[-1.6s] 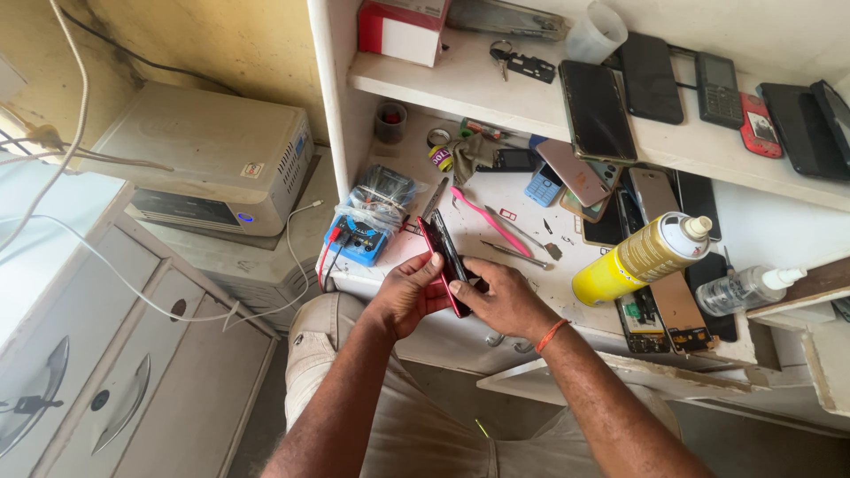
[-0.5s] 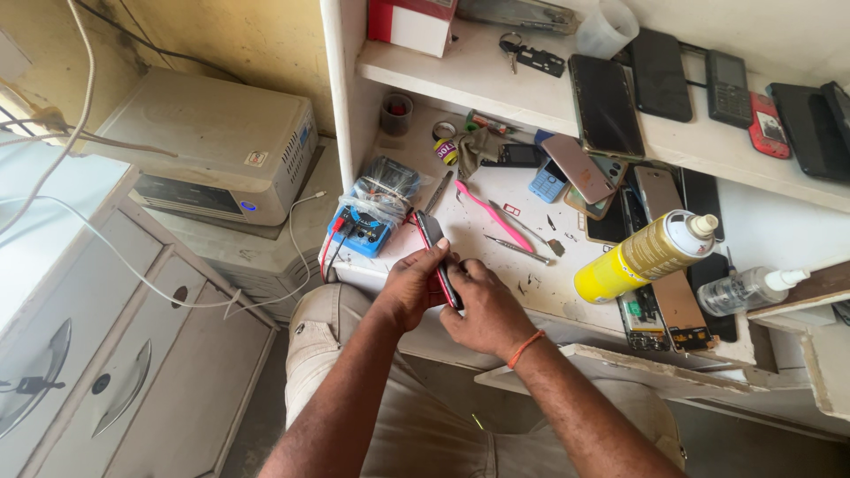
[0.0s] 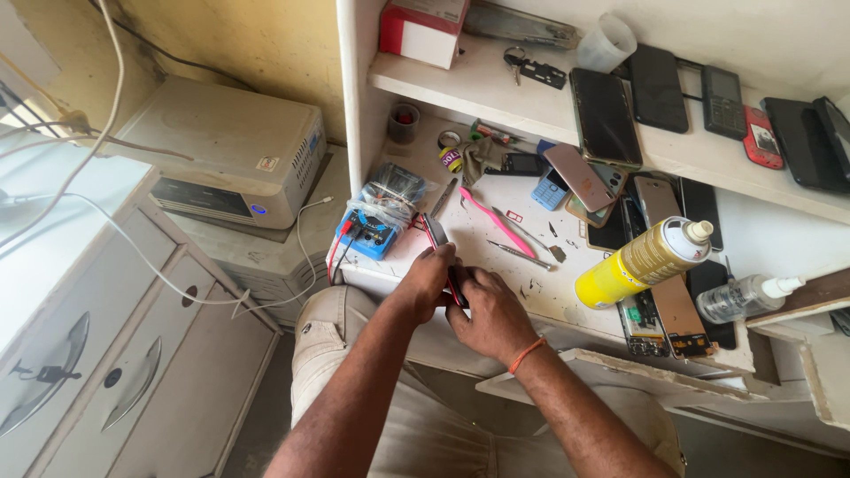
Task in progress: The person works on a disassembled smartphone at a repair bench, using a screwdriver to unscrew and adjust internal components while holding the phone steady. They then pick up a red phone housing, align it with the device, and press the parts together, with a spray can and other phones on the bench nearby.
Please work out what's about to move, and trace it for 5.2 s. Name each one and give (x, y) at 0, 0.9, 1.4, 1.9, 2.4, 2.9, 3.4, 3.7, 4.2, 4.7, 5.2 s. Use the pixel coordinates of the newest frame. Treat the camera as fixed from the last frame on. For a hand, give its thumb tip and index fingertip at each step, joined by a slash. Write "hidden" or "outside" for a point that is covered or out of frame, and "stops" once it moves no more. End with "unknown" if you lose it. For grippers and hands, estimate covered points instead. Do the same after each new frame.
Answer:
smartphone with red housing: (444, 259) (443, 255) (444, 253) (443, 254) (448, 270) (468, 269) (467, 282) (469, 283) (479, 263) (476, 257) (467, 263)
left hand: (451, 247)/(459, 258) (453, 239)/(463, 253) (458, 246)/(466, 255) (453, 242)/(461, 249) (440, 242)/(456, 253) (465, 237)/(467, 253) (454, 229)/(458, 237) (455, 228)/(454, 235) (471, 259)/(473, 254) (468, 258)/(468, 243) (467, 267)/(464, 259)
right hand: (454, 305)/(455, 269) (449, 302)/(460, 265) (453, 298)/(462, 268) (454, 291)/(460, 277) (474, 292)/(470, 275) (495, 224)/(484, 221) (491, 235)/(483, 239) (491, 233)/(483, 239) (510, 232)/(506, 227) (494, 245)/(496, 238) (477, 256)/(484, 251)

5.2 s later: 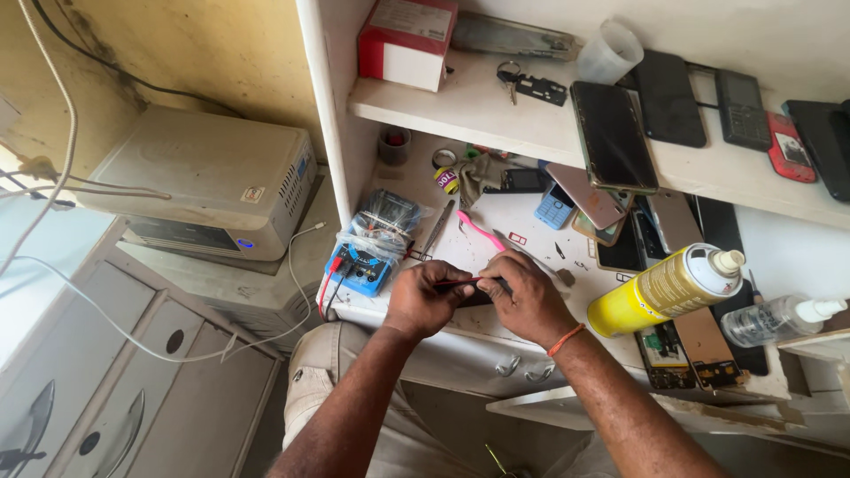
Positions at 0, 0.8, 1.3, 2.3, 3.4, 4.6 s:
smartphone with red housing: (470, 289) (455, 289) (451, 285) (468, 265) (482, 269) (480, 296)
left hand: (471, 293)/(467, 284) (457, 286)/(450, 277) (457, 278)/(453, 275) (462, 248)/(460, 241) (476, 251)/(475, 240) (471, 285)/(471, 277)
right hand: (480, 283)/(488, 278) (482, 279)/(486, 275) (468, 277)/(470, 274) (480, 255)/(483, 248) (492, 247)/(493, 241) (493, 289)/(501, 287)

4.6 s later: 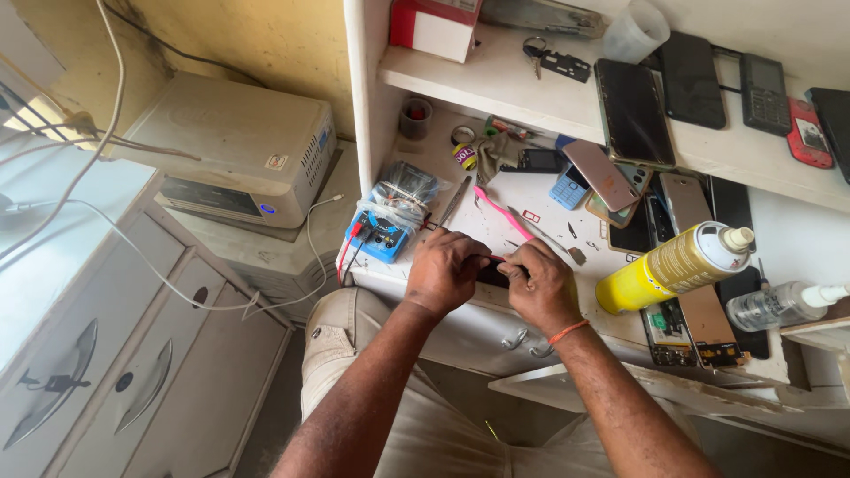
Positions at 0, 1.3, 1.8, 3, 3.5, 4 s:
smartphone with red housing: (491, 271) (458, 246) (453, 252) (453, 253) (461, 261) (464, 260)
left hand: (483, 260)/(484, 252) (448, 242)/(451, 241) (440, 235)/(441, 242) (453, 235)/(450, 230) (480, 261)/(456, 213) (479, 253)/(463, 211)
right hand: (504, 265)/(512, 263) (483, 231)/(484, 233) (539, 216)/(535, 207) (535, 222)/(524, 217) (535, 234)/(517, 220) (533, 211)/(536, 205)

